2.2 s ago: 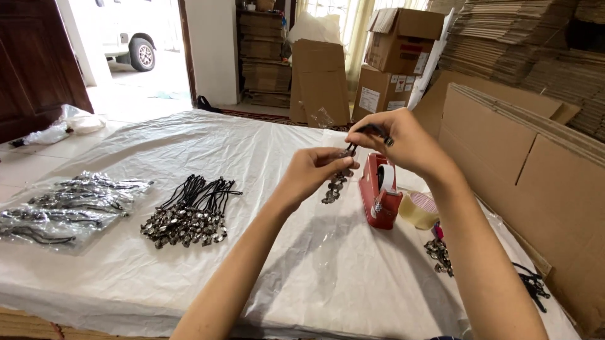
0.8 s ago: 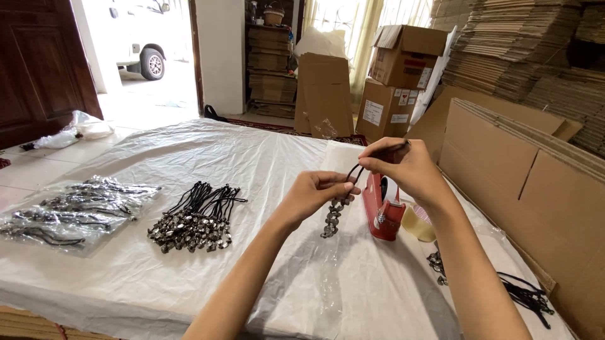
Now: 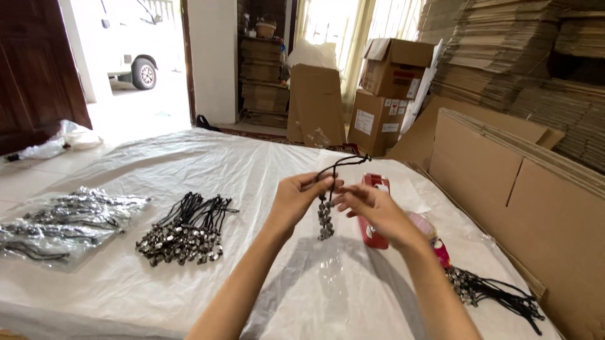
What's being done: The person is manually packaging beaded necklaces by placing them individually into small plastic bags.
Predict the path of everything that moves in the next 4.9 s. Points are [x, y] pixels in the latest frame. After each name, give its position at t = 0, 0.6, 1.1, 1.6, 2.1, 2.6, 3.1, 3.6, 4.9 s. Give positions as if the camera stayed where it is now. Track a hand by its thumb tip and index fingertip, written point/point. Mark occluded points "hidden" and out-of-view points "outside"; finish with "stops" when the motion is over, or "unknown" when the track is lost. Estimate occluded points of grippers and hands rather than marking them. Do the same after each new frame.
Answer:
metal beaded necklace with black cord: [327, 198] [323, 216] [322, 226] [331, 229] [333, 229] [334, 227] [338, 231] [331, 207] [312, 235]
narrow clear plastic bag: [330, 250] [327, 268] [310, 286] [314, 287] [325, 287] [327, 280] [320, 276] [322, 254] [316, 277]
left hand: [337, 177]/[334, 171] [330, 189]/[334, 190] [329, 207]/[336, 209] [340, 216]/[341, 212] [347, 217]/[344, 211] [341, 204]/[341, 200] [349, 208]/[345, 200] [341, 176]/[343, 172] [308, 208]/[312, 215]
right hand: [341, 196]/[336, 191] [327, 218]/[326, 214] [346, 197]/[347, 191] [349, 190]/[352, 188] [340, 190]/[343, 186] [349, 187]/[352, 183] [342, 200]/[344, 189] [332, 202]/[327, 196] [311, 240]/[312, 234]

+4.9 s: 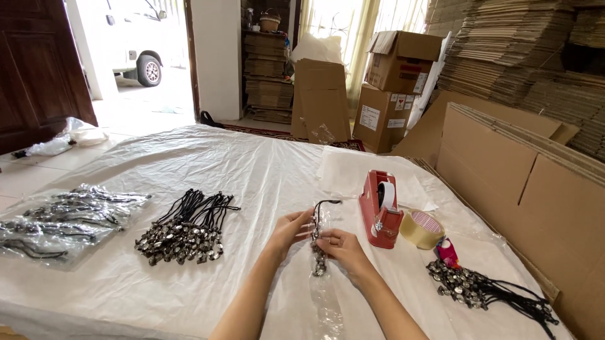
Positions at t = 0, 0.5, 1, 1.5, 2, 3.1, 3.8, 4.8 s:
metal beaded necklace with black cord: [317, 236] [314, 234] [322, 236] [323, 238] [322, 246] [325, 251] [313, 236] [319, 217]
narrow clear plastic bag: [321, 279] [320, 278] [320, 277] [320, 279] [322, 283] [324, 282] [319, 278] [318, 265]
left hand: [313, 209]/[317, 216] [315, 212]/[316, 208] [325, 217]/[321, 216] [323, 218]/[322, 216] [329, 222]/[324, 221] [327, 219]/[325, 221] [310, 202]/[308, 204] [320, 214]/[315, 208]
right hand: [317, 241]/[317, 235] [330, 224]/[325, 220] [331, 193]/[337, 188] [336, 197]/[340, 192] [330, 201]/[334, 196] [328, 207]/[331, 204] [317, 224]/[318, 217] [323, 213]/[328, 204]

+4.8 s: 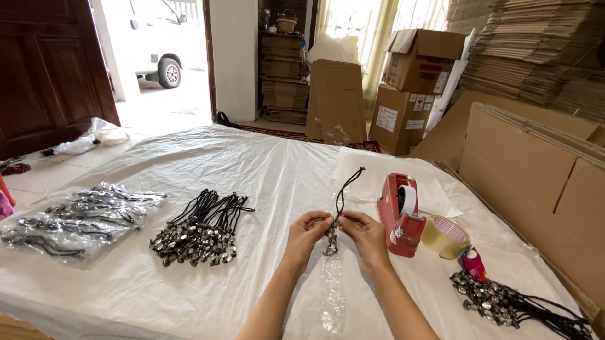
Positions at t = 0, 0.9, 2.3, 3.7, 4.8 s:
metal beaded necklace with black cord: [334, 223] [326, 225] [322, 227] [333, 230] [320, 230]
narrow clear plastic bag: [332, 272] [318, 272] [319, 271] [324, 279] [316, 280]
left hand: [334, 219]/[329, 213] [328, 213]/[326, 210] [327, 210]/[325, 210] [334, 212]/[333, 213] [322, 210]/[319, 208]
right hand: [338, 218]/[343, 210] [330, 219]/[337, 213] [331, 210]/[335, 196] [339, 191]/[342, 183] [329, 217]/[330, 210]

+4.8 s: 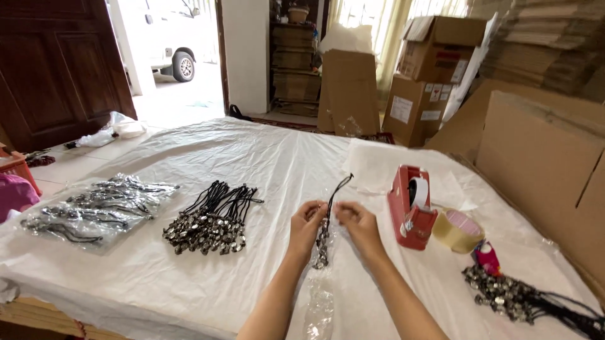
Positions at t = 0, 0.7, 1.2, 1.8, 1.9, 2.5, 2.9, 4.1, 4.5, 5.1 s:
metal beaded necklace with black cord: [325, 225] [333, 243] [333, 245] [329, 186] [341, 177] [332, 162] [330, 162] [339, 185] [334, 177] [328, 171]
narrow clear plastic bag: [320, 274] [322, 285] [322, 281] [319, 220] [333, 204] [327, 184] [327, 183] [337, 197] [331, 189] [326, 187]
left hand: [327, 204]/[325, 202] [339, 210]/[339, 211] [341, 214]/[337, 216] [339, 158]/[333, 151] [346, 142]/[341, 135] [334, 120]/[330, 118] [327, 116]/[325, 114] [350, 142]/[341, 138] [343, 133]/[334, 130] [334, 123]/[325, 122]
right hand: [334, 212]/[335, 205] [345, 197]/[344, 199] [340, 201]/[340, 211] [327, 224]/[331, 202] [323, 221]/[328, 205] [321, 214]/[319, 219] [324, 213]/[320, 208] [340, 203]/[339, 198] [330, 208]/[331, 199] [352, 194]/[346, 201]

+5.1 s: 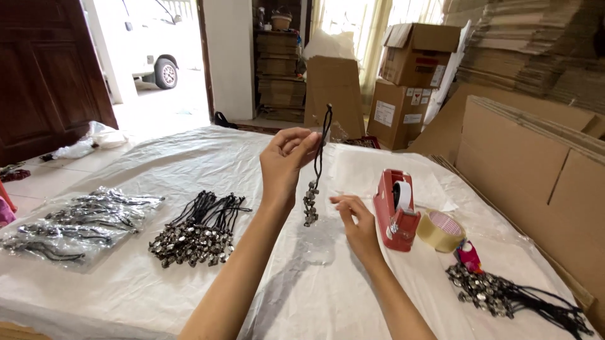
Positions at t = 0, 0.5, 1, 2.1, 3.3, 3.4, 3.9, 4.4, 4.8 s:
metal beaded necklace with black cord: [314, 181] [314, 189] [310, 187] [328, 198] [335, 204] [338, 205] [350, 171] [359, 172] [353, 176]
narrow clear plastic bag: [313, 196] [311, 198] [308, 195] [329, 205] [333, 213] [336, 212] [347, 175] [359, 171] [356, 167]
left hand: [318, 134]/[310, 133] [322, 137]/[315, 135] [321, 175]/[312, 164] [323, 204]/[320, 193] [334, 210]/[327, 197] [337, 212]/[331, 198] [345, 224]/[337, 205] [320, 198]/[313, 195] [312, 197]/[318, 198]
right hand: [338, 202]/[333, 209] [303, 231]/[306, 223] [303, 230]/[307, 219] [317, 217]/[324, 204] [355, 154]/[349, 153] [344, 151]/[346, 144] [364, 122]/[370, 112] [366, 124]/[374, 106] [385, 96]/[393, 86]

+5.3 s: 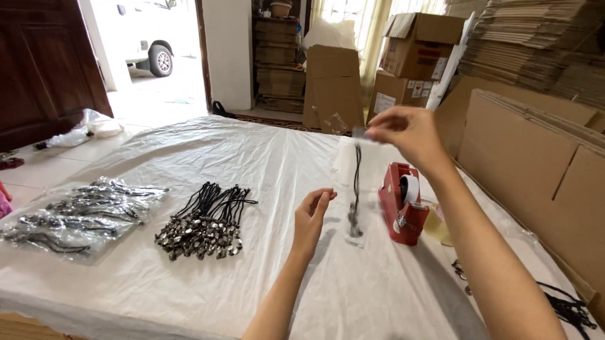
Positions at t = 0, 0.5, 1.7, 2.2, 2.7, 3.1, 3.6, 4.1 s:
metal beaded necklace with black cord: [355, 203] [344, 199] [367, 217] [327, 238] stops
narrow clear plastic bag: [355, 189] [350, 177] [373, 180] [330, 264] [332, 263] [329, 256] stops
left hand: [327, 192]/[333, 190] [355, 218]/[346, 196] [353, 240]/[355, 233] [312, 221]/[320, 209] [313, 257]/[334, 253] [314, 309]/[333, 292] [328, 294]/[325, 288] [325, 293]/[322, 268]
right hand: [366, 137]/[372, 120] [373, 113]/[381, 99] [396, 112]/[400, 104] [352, 321]/[350, 320] [359, 302]/[348, 293] [350, 301]/[346, 300] [341, 292]/[342, 301] [335, 299]/[344, 283]

